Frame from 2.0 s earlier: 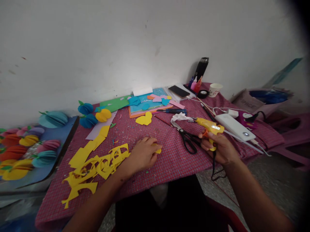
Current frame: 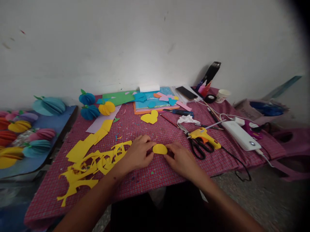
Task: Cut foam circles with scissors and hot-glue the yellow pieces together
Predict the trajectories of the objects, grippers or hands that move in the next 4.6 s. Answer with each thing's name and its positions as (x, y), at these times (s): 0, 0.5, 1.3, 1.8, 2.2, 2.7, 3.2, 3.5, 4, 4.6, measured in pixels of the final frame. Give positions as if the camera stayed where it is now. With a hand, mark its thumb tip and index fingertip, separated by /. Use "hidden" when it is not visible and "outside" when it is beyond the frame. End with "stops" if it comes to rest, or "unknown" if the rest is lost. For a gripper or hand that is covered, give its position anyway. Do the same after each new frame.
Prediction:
left hand: (153, 152)/(159, 147) (154, 152)/(159, 147) (157, 153)/(159, 148) (157, 151)/(157, 147) (157, 152)/(160, 150) (157, 154)/(163, 154) (158, 155)/(164, 155) (157, 155)/(163, 155) (154, 153)/(157, 145) (156, 153)/(155, 154)
right hand: (166, 154)/(165, 151) (166, 154)/(164, 150) (166, 154)/(161, 149) (165, 154)/(160, 148) (166, 154)/(161, 153) (172, 157)/(164, 156) (169, 157)/(164, 154) (170, 158)/(163, 156) (166, 152)/(165, 150) (166, 154)/(165, 150)

